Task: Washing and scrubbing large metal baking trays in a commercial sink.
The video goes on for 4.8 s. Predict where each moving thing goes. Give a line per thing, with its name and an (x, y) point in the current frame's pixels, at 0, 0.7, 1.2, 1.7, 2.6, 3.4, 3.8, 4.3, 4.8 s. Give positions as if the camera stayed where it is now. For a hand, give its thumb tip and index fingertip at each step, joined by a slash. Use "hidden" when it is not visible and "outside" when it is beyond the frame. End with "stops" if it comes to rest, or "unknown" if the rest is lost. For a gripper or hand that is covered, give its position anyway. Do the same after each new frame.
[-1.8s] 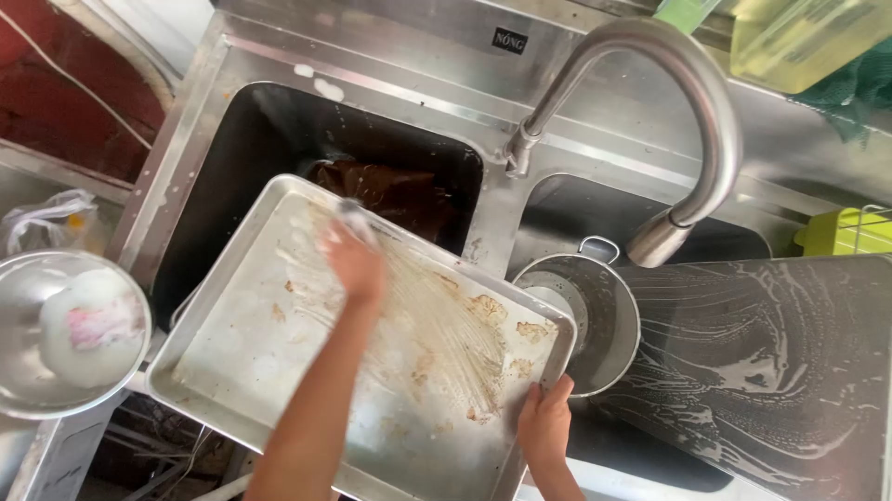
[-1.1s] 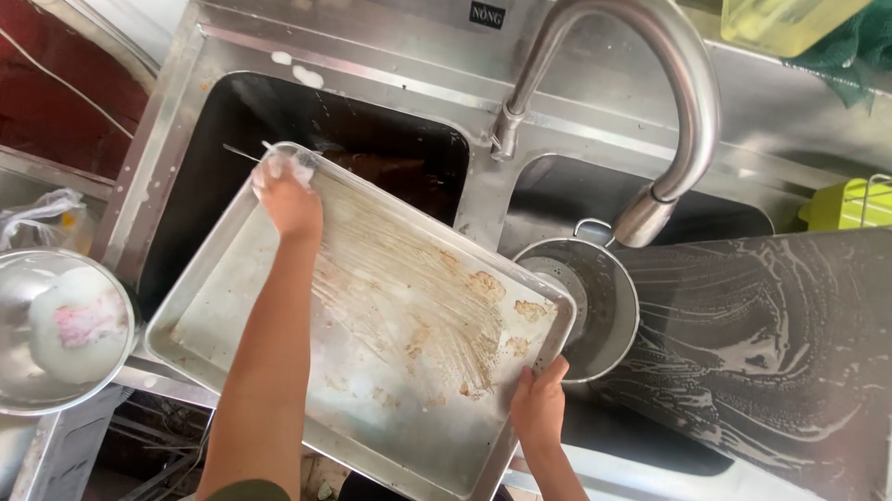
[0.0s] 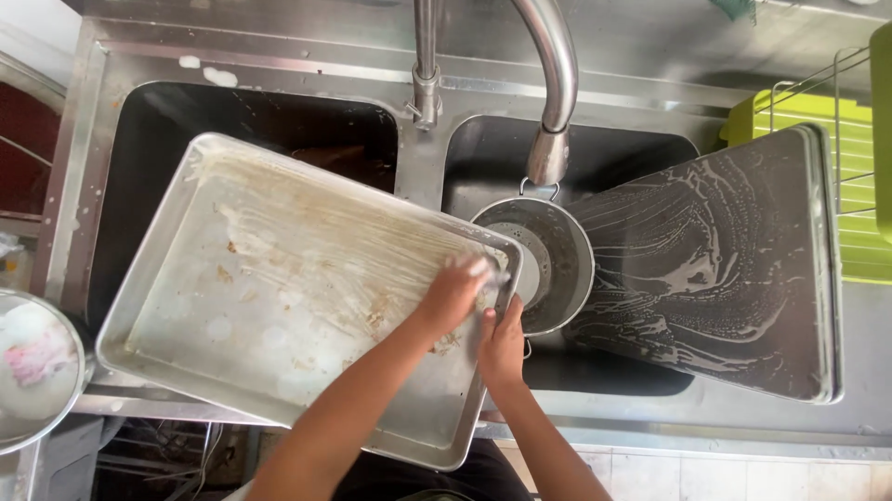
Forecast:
metal baking tray with dark underside: (314, 299) (308, 290) (322, 288) (328, 289) (336, 307) (355, 300) (338, 298) (342, 281) (350, 273)
steel wool scrubber: (486, 271) (484, 283) (319, 294) (280, 245) (457, 345) (206, 249) (301, 319) (440, 390) (411, 384)
left hand: (476, 291)/(491, 273) (478, 298)/(478, 297) (318, 335)/(324, 309) (278, 265)/(274, 247) (432, 352)/(432, 345) (230, 278)/(212, 256) (297, 332)/(316, 327) (433, 413)/(461, 408) (421, 412)/(422, 410)
right hand: (490, 309)/(511, 292) (492, 313)/(504, 299) (481, 305)/(492, 306) (481, 309)/(493, 304) (491, 316)/(506, 310) (496, 304)/(508, 309) (488, 295)/(498, 298) (499, 266)/(511, 267) (503, 269)/(513, 270)

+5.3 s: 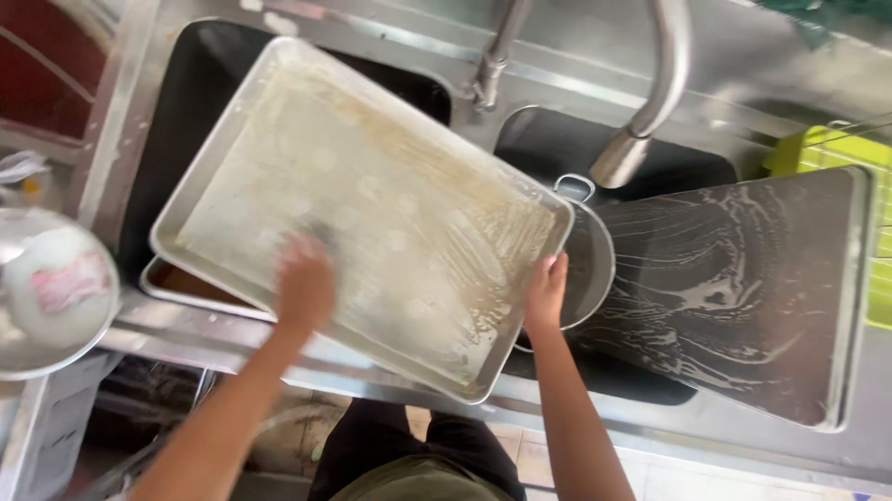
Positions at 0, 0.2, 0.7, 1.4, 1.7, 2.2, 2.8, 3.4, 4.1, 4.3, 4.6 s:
metal baking tray with dark underside: (365, 220) (366, 221) (373, 218) (366, 216) (368, 215) (410, 240) (405, 241) (397, 236) (414, 236) (397, 239) (387, 231)
steel wool scrubber: (318, 239) (492, 339) (500, 326) (484, 360) (437, 302) (261, 206) (320, 91) (307, 93) (231, 251) (290, 276) (439, 277)
left hand: (323, 272)/(312, 242) (494, 356)/(505, 326) (505, 332)/(507, 323) (466, 371)/(478, 358) (434, 325)/(432, 314) (283, 228)/(265, 202) (333, 110)/(320, 88) (324, 111)/(321, 89) (232, 270)/(232, 266) (300, 294)/(299, 282) (429, 303)/(445, 288)
right hand: (546, 255)/(546, 250) (582, 265)/(571, 237) (578, 254)/(565, 231) (539, 231)/(563, 209) (535, 229)/(560, 207) (546, 271)/(585, 243) (548, 267)/(582, 236) (537, 273)/(575, 244) (535, 269)/(565, 232) (528, 279)/(561, 243) (527, 287)/(563, 253)

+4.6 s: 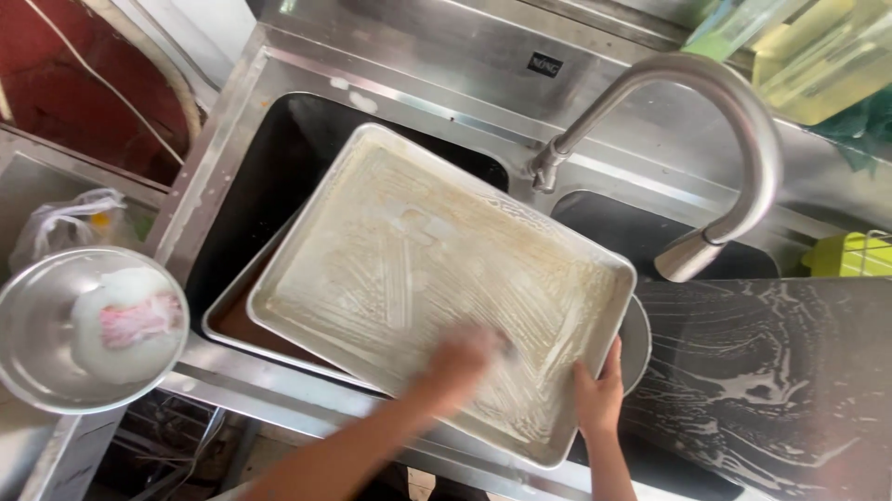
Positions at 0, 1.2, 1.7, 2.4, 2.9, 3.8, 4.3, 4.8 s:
metal baking tray with dark underside: (443, 292) (468, 289) (482, 288) (536, 294) (507, 360) (504, 349) (508, 354) (507, 341)
steel wool scrubber: (498, 344) (390, 326) (157, 323) (83, 322) outside (464, 175) (478, 254) (547, 438)
left hand: (486, 370)/(503, 356) (376, 338)/(378, 310) (141, 340)/(131, 321) (96, 299)/(85, 269) outside (475, 175)/(467, 156) (482, 277)/(502, 241) (556, 464)/(570, 434)
right hand: (579, 360)/(615, 329) (598, 382)/(581, 355) (534, 380)/(529, 372) (661, 323)/(661, 304) (676, 435)/(667, 420) (666, 445)/(664, 426) (668, 435)/(664, 417) (651, 414)/(641, 400)

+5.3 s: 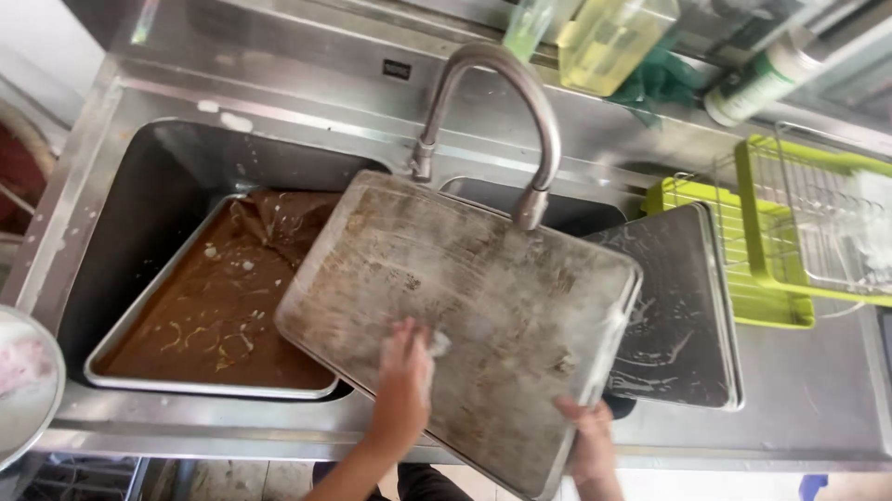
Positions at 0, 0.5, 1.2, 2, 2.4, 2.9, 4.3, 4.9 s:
metal baking tray with dark underside: (460, 323) (740, 388) (714, 312) (721, 315) (640, 307) stops
steel wool scrubber: (433, 344) (392, 367) (374, 387) (352, 381) (218, 354) outside stops
metal baking tray with orange residue: (216, 299) (216, 299) (216, 299) (216, 299) (216, 299) (216, 299) (266, 297) (258, 196)
brown baking liner sheet: (226, 289) (226, 289) (226, 289) (226, 289) (226, 289) (226, 289) (272, 159) hidden
left hand: (420, 356)/(412, 325) (396, 390)/(391, 367) (383, 413)/(378, 390) (351, 401)/(343, 383) (199, 382)/(188, 366) (39, 356)/(36, 345) (228, 389)/(245, 381) (235, 178)/(235, 174)
right hand: (574, 409)/(571, 397) outside (779, 350)/(796, 346) (808, 338)/(884, 367) (664, 340)/(691, 332) (297, 390)/(287, 351) (317, 118)/(303, 100) (388, 295)/(401, 264)

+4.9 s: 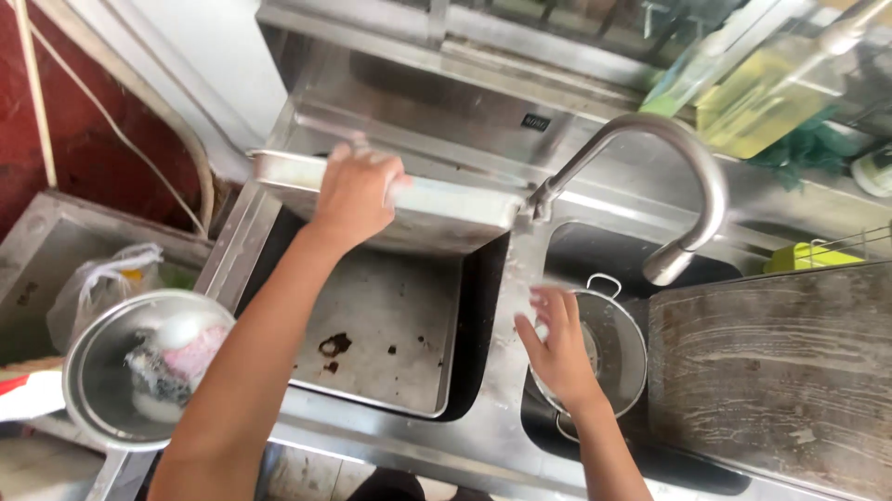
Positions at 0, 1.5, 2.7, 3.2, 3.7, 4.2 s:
steel wool scrubber: (156, 370) (136, 340) (464, 331) (481, 318) (481, 298) (502, 287)
metal baking tray with orange residue: (390, 202) (499, 322) (450, 359) stops
left hand: (392, 189)/(393, 185) (194, 351)/(143, 312) (497, 338)/(502, 321) (479, 331)/(476, 321) (474, 311)/(473, 298) (495, 307)/(496, 296)
right hand: (519, 314)/(535, 285) (629, 372)/(619, 367) (603, 387)/(621, 385) (605, 378)/(622, 381) stops

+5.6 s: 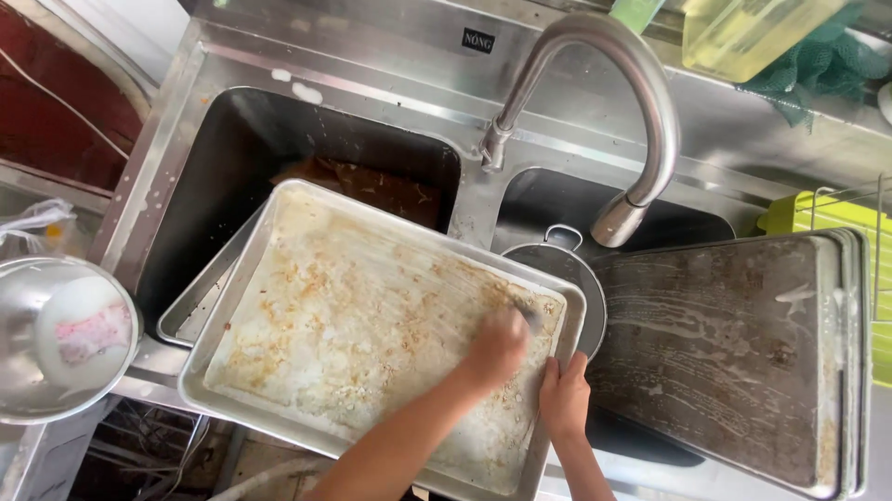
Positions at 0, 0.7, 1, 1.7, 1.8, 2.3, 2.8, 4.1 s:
steel wool scrubber: (524, 316) (555, 343) (369, 228) (509, 293) (535, 309) (549, 306) (542, 320) (454, 266)
metal baking tray with orange residue: (386, 341) (386, 347) (389, 344) (378, 337) (379, 337) (369, 338) (370, 352) (372, 315)
left hand: (508, 324)/(508, 321) (540, 353)/(535, 348) (387, 252)/(387, 243) (502, 298)/(501, 303) (521, 305)/(516, 311) (540, 323)/(541, 317) (528, 324)/(526, 325) (458, 314)/(460, 310)
right hand: (552, 364)/(567, 368) (564, 361)/(569, 360) (564, 361)/(573, 345) (556, 354)/(570, 336) (554, 354)/(567, 336) (550, 353)/(562, 335) (549, 349)/(559, 332) (538, 320)/(554, 300)

